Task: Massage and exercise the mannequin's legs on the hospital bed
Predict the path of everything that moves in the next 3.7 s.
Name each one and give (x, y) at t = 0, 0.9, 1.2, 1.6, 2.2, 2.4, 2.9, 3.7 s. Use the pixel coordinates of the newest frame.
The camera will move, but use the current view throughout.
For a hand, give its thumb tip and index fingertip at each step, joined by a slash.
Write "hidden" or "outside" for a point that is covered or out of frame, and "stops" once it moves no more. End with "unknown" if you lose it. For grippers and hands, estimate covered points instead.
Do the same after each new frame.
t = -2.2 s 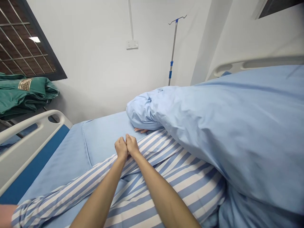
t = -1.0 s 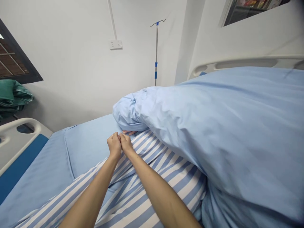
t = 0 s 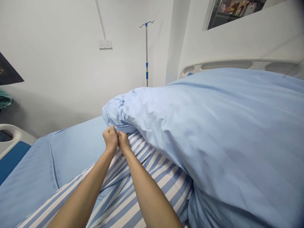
left hand: (114, 127)/(114, 134) (120, 135)/(125, 138) (119, 136)/(122, 142) outside outside outside outside outside
right hand: (118, 130)/(114, 138) (122, 125)/(121, 132) (124, 129)/(123, 135) (123, 131)/(124, 136) (89, 170)/(94, 176) outside outside outside

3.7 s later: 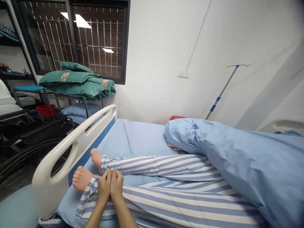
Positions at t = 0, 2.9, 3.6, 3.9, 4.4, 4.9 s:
left hand: (111, 171)/(112, 177) (122, 169)/(123, 178) (123, 172)/(126, 176) (127, 167)/(125, 177) (126, 171)/(129, 177) (128, 170)/(128, 177)
right hand: (114, 170)/(111, 179) (126, 170)/(119, 178) (126, 171)/(120, 179) (129, 169)/(123, 179) (129, 168)/(123, 177) (130, 174)/(124, 181)

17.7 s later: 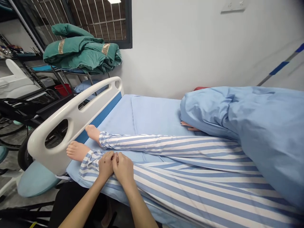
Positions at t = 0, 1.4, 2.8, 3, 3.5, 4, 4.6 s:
left hand: (115, 155)/(114, 160) (119, 151)/(123, 156) (137, 156)/(139, 155) (138, 155)/(140, 156) (144, 147)/(144, 161) (147, 154)/(151, 162) (161, 161)/(159, 171)
right hand: (117, 155)/(117, 159) (121, 148)/(118, 157) (139, 153)/(135, 160) (143, 153)/(137, 158) (152, 153)/(143, 158) (151, 151)/(147, 161) (162, 159)/(154, 165)

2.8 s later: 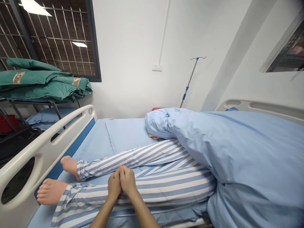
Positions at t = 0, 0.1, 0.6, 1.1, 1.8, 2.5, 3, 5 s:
left hand: (120, 174)/(122, 173) (121, 172)/(123, 173) (125, 160)/(127, 172) (128, 166)/(132, 173) (139, 165)/(139, 175) (136, 170)/(139, 176) (148, 166)/(147, 175) unknown
right hand: (122, 166)/(119, 175) (126, 167)/(121, 174) (132, 164)/(126, 172) (131, 162)/(129, 172) (139, 165)/(135, 174) (140, 166)/(138, 176) (150, 166)/(144, 175) (159, 167)/(157, 176)

